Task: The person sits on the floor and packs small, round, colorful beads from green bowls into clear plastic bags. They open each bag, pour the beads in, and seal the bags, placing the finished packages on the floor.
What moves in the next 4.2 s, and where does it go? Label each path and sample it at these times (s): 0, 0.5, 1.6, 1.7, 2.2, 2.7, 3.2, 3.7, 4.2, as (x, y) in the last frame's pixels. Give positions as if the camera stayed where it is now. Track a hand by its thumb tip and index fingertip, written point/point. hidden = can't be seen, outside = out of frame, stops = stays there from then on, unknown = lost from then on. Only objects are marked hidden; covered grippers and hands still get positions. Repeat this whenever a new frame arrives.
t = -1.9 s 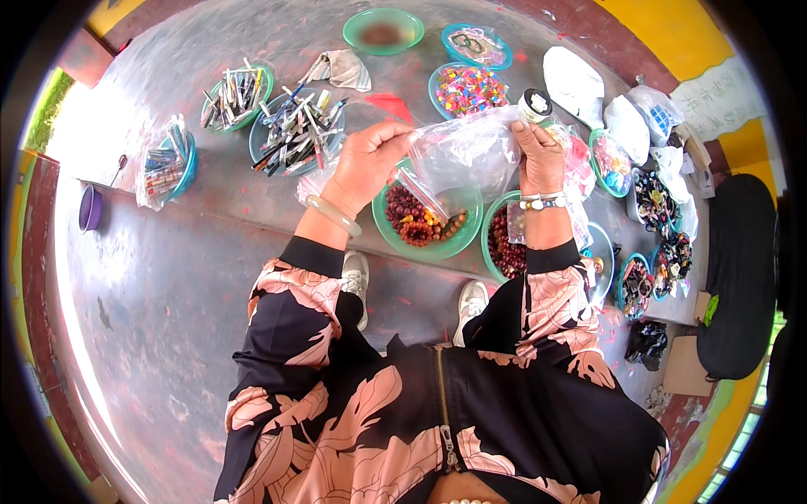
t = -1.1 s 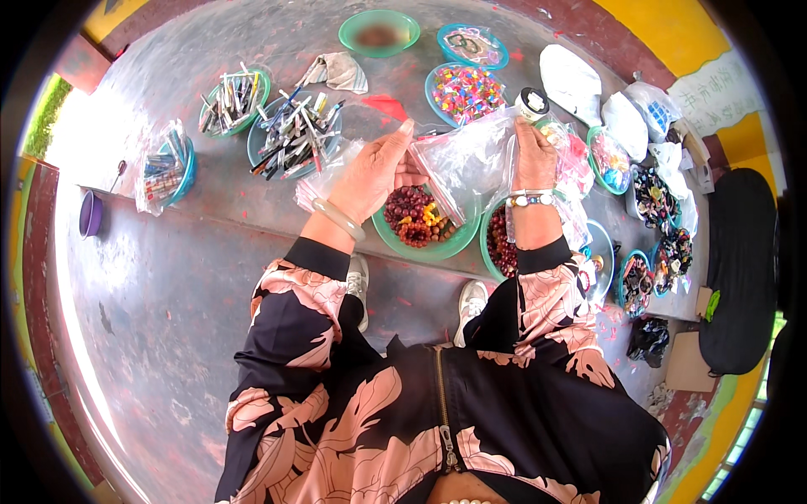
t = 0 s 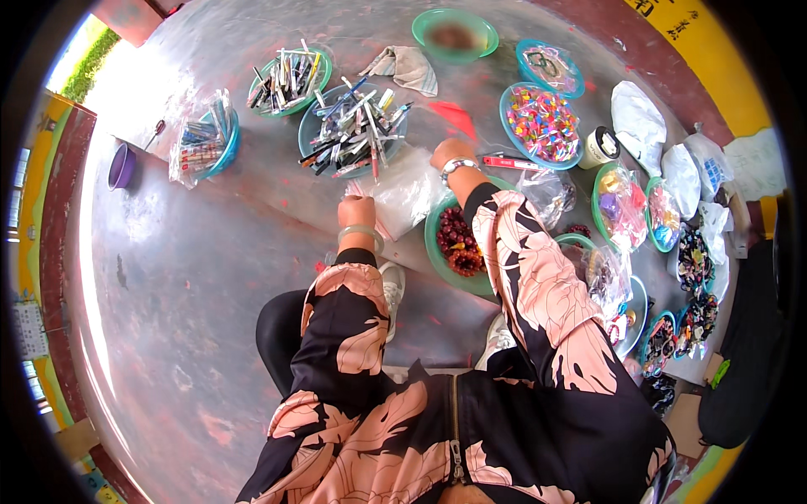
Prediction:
pen: (375, 159) (375, 159) (375, 159) (322, 194) (308, 207) hidden hidden hidden hidden
left hand: (367, 198)/(364, 199) (356, 190)/(347, 193) (371, 188)/(367, 185) (336, 195)/(330, 191) (323, 217)/(317, 219) (373, 136)/(367, 139) (406, 105)/(404, 122) (505, 144)/(499, 160) (510, 147)/(500, 163)
right hand: (440, 155)/(444, 156) (417, 158)/(418, 153) (407, 180)/(404, 170) (420, 189)/(415, 176) (449, 311)/(445, 303) (457, 313)/(456, 308) (534, 210)/(531, 211) (552, 205)/(551, 212) (552, 190)/(552, 198)

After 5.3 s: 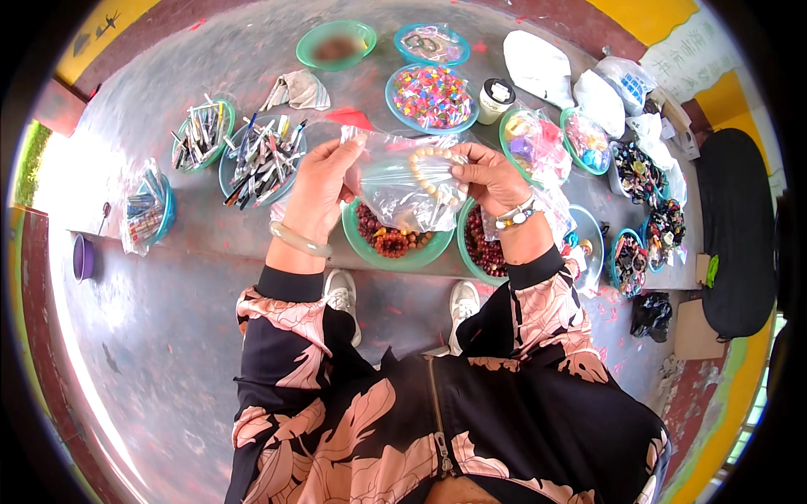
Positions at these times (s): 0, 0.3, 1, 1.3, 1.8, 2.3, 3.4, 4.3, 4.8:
clear zip bag: (406, 180) (423, 174) (412, 193) (412, 194) (407, 188) (410, 185) (385, 166) (382, 213) (388, 236)
cream bead bracelet: (438, 174) (447, 158) (409, 187) (410, 188) (405, 241) stops
clear zip bag: hidden hidden hidden hidden hidden hidden (448, 155) (429, 159) (415, 192)
dark purple bead bracelet: hidden hidden hidden hidden hidden hidden hidden (450, 149) (419, 185)
left hand: (362, 139)/(365, 156) (369, 149)/(364, 158) (401, 160)/(407, 163) (392, 157)/(399, 161) (382, 154)/(385, 157) (373, 142)/(378, 147) (343, 129)/(349, 130) (380, 146)/(377, 157) (402, 168)/(401, 177)
right hand: (456, 165)/(449, 154) (472, 144)/(467, 135) (443, 169)/(435, 150) (449, 167)/(447, 158) (443, 175)/(439, 161) (457, 149)/(449, 151) (455, 173)/(466, 170) (455, 144)/(456, 129) (430, 180)/(425, 163)

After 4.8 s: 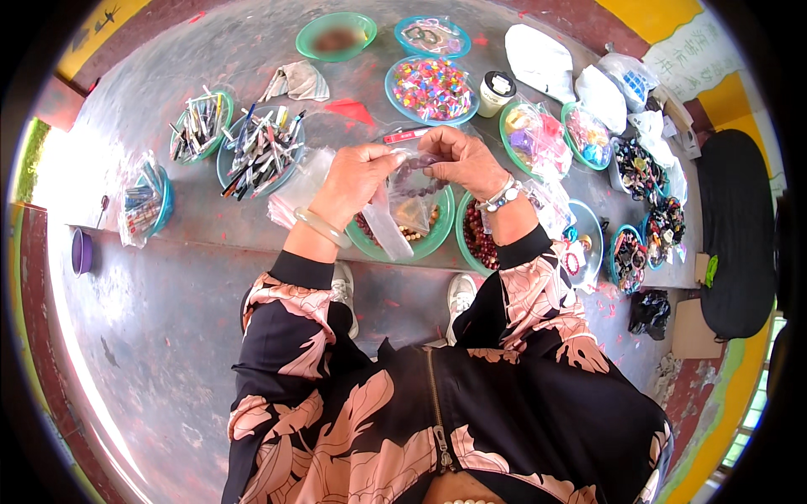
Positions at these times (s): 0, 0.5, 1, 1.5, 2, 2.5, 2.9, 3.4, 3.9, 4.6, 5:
clear zip bag: (385, 224) (389, 214) (382, 217) (382, 217) (393, 214) (400, 205) (402, 199) (398, 190) (385, 193) (375, 151) (368, 152)
clear zip bag: (414, 183) (413, 173) (414, 181) (412, 181) (420, 169) (421, 180) (407, 190) (402, 188) (388, 191) (377, 149) (370, 150)
dark red bead bracelet: hidden hidden hidden hidden hidden hidden hidden hidden hidden (485, 163) (403, 180)
left hand: (400, 158)/(399, 167) (390, 155)/(389, 163) (385, 151)/(385, 158) (382, 151)/(382, 155) (391, 154)/(390, 161) (406, 151)/(401, 152) (401, 169)/(396, 145) (386, 170)/(381, 171) (370, 154)/(373, 155) (357, 127)/(356, 131) (351, 129)/(348, 131)
right hand: (428, 170)/(424, 153) (439, 167)/(434, 152) (447, 149)/(446, 139) (452, 143)/(447, 136) (466, 128)/(466, 122) (447, 147)/(449, 148) (424, 158)/(424, 160) (413, 175)/(408, 165) (456, 143)/(451, 140) (486, 155)/(485, 149) (421, 164)/(419, 162)

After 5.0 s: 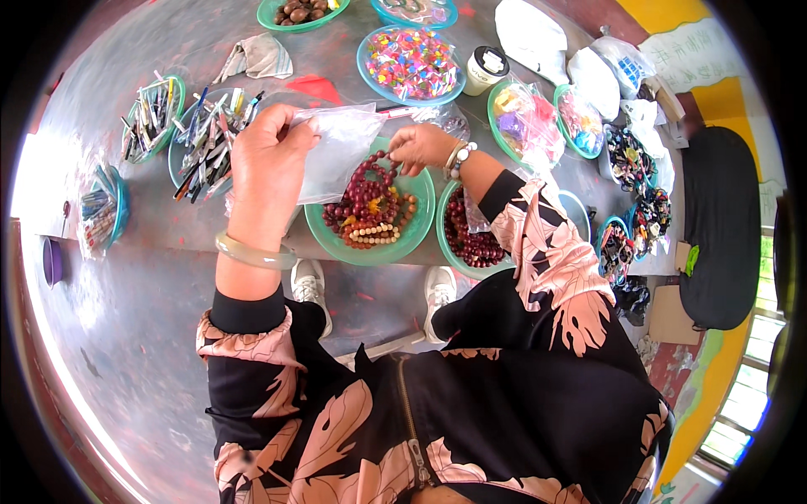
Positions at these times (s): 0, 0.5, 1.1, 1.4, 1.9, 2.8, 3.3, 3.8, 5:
clear zip bag: (335, 151) (333, 146) (331, 160) (358, 149) (377, 213) (366, 211) (371, 222) (360, 221) (342, 221)
clear zip bag: (338, 149) (336, 143) (333, 157) (361, 148) (378, 212) (367, 211) (372, 222) (361, 221) (344, 221)
dark red bead bracelet: (378, 170) (363, 186) (363, 186) (363, 186) hidden hidden hidden hidden hidden
clear zip bag: (444, 123) (442, 133) (424, 157) (411, 181) (397, 167) (385, 168) (384, 164) (383, 162) (387, 158)
dark brown bead bracelet: hidden (444, 142) (436, 165) (411, 175) (397, 156) (391, 170) hidden hidden hidden
left hand: (312, 122)/(310, 124) (307, 129)/(302, 127) (308, 127)/(299, 136) (335, 133)/(332, 126) (378, 156)/(379, 142) (364, 159)/(360, 156) (364, 166)/(370, 141) (356, 151)/(357, 147) (343, 130)/(346, 135)
right hand: (399, 151)/(397, 148) (453, 132)/(465, 133) (433, 153)/(427, 137) (410, 177)/(402, 161) (389, 149)/(384, 131) (393, 147)/(386, 142) (390, 146)/(390, 140) (396, 144)/(391, 136) (435, 131)/(434, 124)

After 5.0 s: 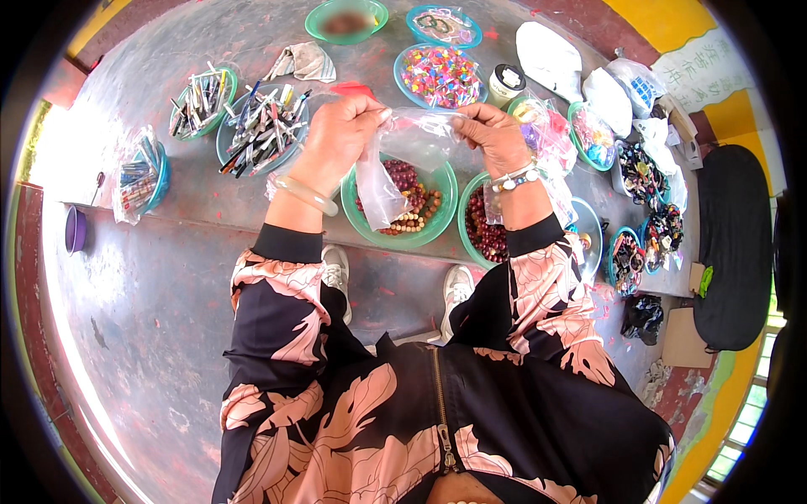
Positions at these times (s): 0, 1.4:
clear zip bag: (377, 189) (357, 197)
clear zip bag: (378, 189) (358, 197)
left hand: (384, 114)/(386, 119) (384, 138)/(376, 132)
right hand: (456, 122)/(455, 116) (493, 117)/(487, 114)

